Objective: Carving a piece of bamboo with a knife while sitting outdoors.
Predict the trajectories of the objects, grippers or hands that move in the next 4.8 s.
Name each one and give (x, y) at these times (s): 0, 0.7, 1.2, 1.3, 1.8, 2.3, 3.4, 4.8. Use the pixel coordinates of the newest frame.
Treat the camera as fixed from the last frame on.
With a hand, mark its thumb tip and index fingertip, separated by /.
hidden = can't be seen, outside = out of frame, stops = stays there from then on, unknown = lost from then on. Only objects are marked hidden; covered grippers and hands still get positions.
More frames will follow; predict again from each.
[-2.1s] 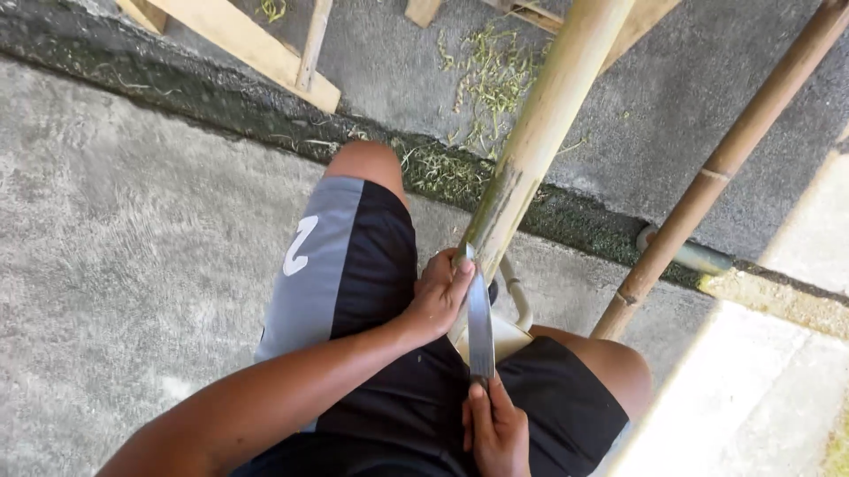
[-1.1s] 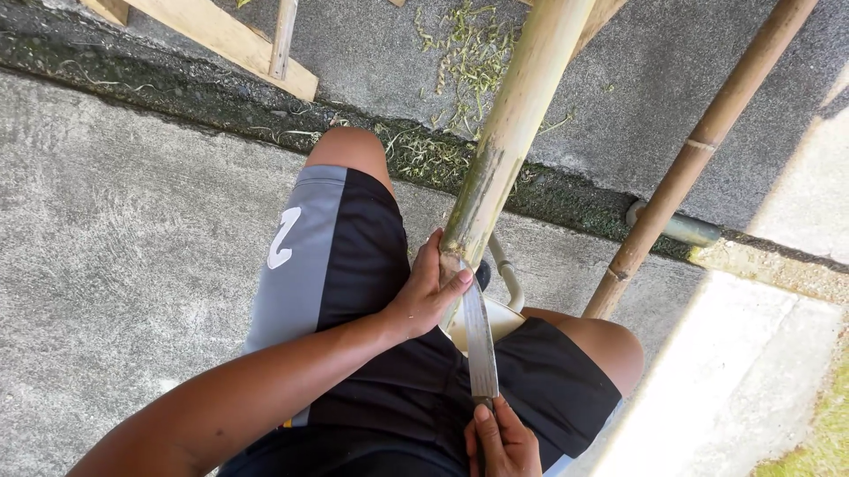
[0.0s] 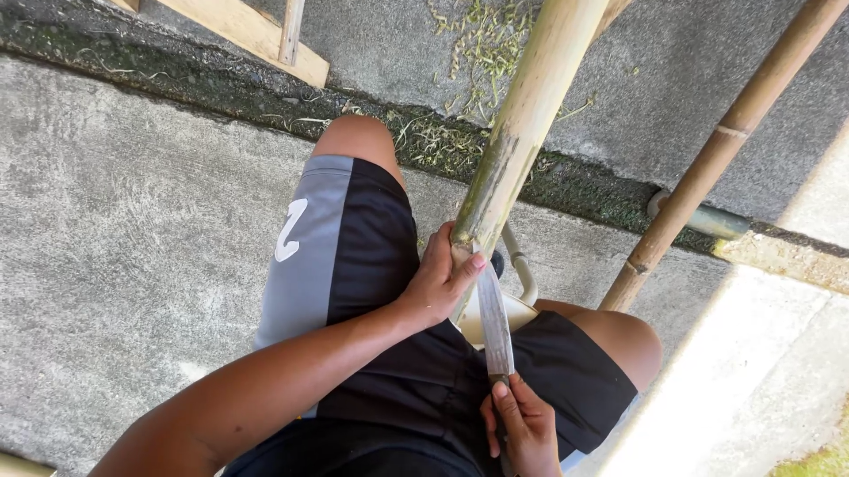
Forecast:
right hand: (500, 388)/(485, 372) (507, 400)/(494, 377) (511, 398)/(494, 381) (510, 400)/(494, 385) (512, 388)/(495, 379) (506, 388)/(494, 373) (508, 384)/(496, 365) (517, 389)/(502, 373)

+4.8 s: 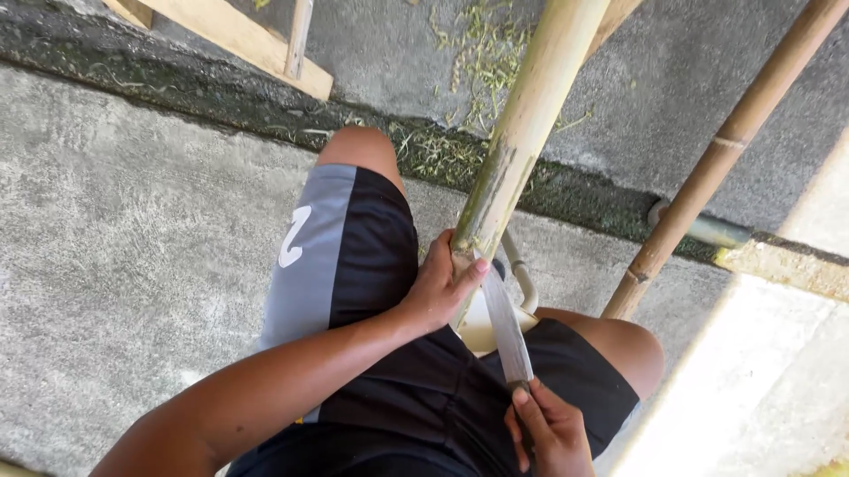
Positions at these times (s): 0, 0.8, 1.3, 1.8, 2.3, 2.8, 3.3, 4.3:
right hand: (519, 394)/(505, 377) (511, 391)/(499, 372) (510, 399)/(500, 377) (506, 396)/(499, 378) (505, 393)/(493, 383) (503, 391)/(495, 371) (501, 397)/(493, 382) (500, 403)/(504, 385)

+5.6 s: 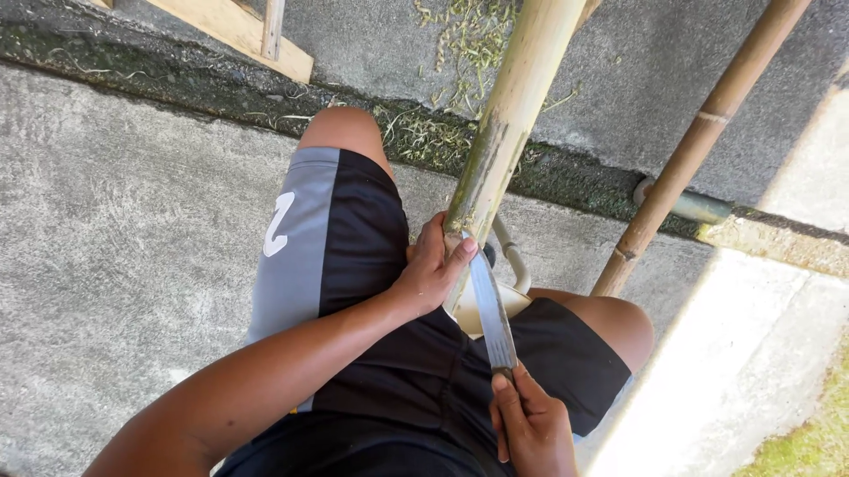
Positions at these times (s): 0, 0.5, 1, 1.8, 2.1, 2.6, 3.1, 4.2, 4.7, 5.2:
kitchen knife with dark handle: (499, 344) (498, 346) (493, 345) (484, 345) (487, 340) (486, 337) (495, 340) (457, 299) (456, 304) (463, 313)
left hand: (471, 241)/(454, 210) (472, 245)/(454, 217) (473, 243)/(456, 215) (472, 240)/(456, 213) (474, 236)/(458, 210) (473, 236)/(459, 217) (478, 241)/(464, 216) (453, 268)/(452, 292) (450, 271)/(443, 295) (458, 264)/(451, 287)
right hand: (498, 374)/(493, 361) (497, 377)/(486, 363) (490, 378)/(483, 361) (481, 375)/(473, 359) (483, 372)/(473, 359) (486, 375)/(481, 351) (491, 373)/(477, 366) (401, 441)/(413, 442) unknown

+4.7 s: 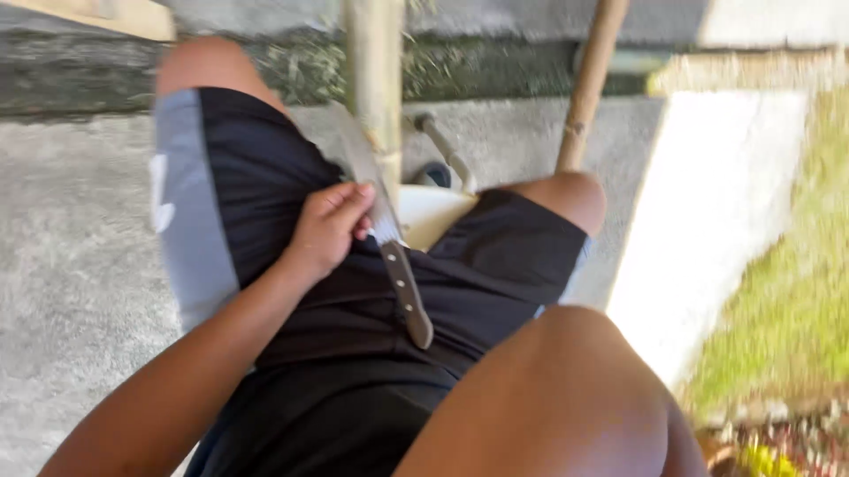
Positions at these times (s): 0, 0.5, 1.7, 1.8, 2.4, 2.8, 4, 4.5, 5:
kitchen knife with dark handle: (386, 228) (395, 234) (484, 129) (489, 139) (468, 190) (453, 209) (423, 244) (420, 252) (430, 255)
thick pale green bamboo pole: (375, 60) (375, 60) (375, 60) (375, 60) outside outside outside outside outside
left hand: (367, 197)/(371, 224) (370, 186)/(374, 213) outside outside (436, 9)/(419, 10) (370, 133)/(338, 74) (385, 153)/(369, 132) (383, 159)/(368, 135) (386, 167)/(363, 134)

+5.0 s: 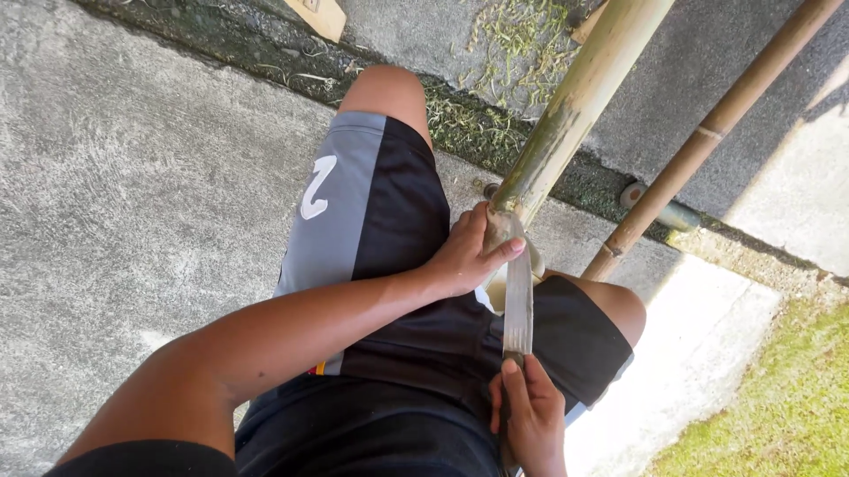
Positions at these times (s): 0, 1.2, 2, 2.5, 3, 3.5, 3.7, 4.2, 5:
kitchen knife with dark handle: (517, 330) (609, 291) (559, 318) (543, 318) (562, 284) (559, 280) (559, 276) (565, 267) (561, 273)
left hand: (522, 244)/(498, 204) (532, 231)/(489, 211) (522, 238)/(490, 209) (515, 240)/(498, 214) (536, 281)/(526, 245) (589, 280)/(560, 255) (591, 272)/(573, 244) (529, 189)/(531, 158) (533, 184)/(535, 156)
right hand: (509, 358)/(496, 364) (625, 323)/(621, 328) (562, 350)/(556, 357) (543, 345)/(540, 347) (562, 305)/(587, 311) (553, 294)/(591, 318) (555, 290)/(593, 314) (554, 284)/(596, 309) (550, 280)/(586, 302)

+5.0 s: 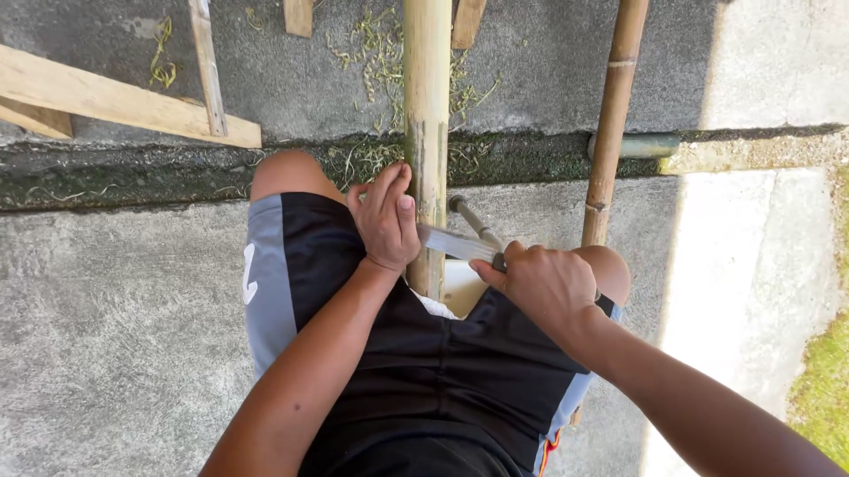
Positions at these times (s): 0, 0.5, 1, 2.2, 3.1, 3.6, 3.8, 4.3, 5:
kitchen knife with dark handle: (479, 253) (479, 248) (477, 255) (474, 235) (472, 106) (544, 214) (508, 242) (448, 249) (454, 225)
left hand: (405, 192)/(407, 165) (408, 180)/(409, 157) (409, 186)/(409, 157) (411, 180)/(415, 157) (399, 34)/(407, 8) (286, 71)/(291, 63) (318, 25)/(319, 29) (416, 186)/(410, 165) (407, 169)/(389, 131)
right hand: (477, 263)/(524, 268) (475, 255)/(523, 263) (475, 265)/(521, 274) (469, 250)/(512, 257) (462, 124)/(517, 146) (545, 214)/(536, 257) (515, 257)/(512, 290) (442, 269)/(485, 279) (450, 232)/(495, 241)

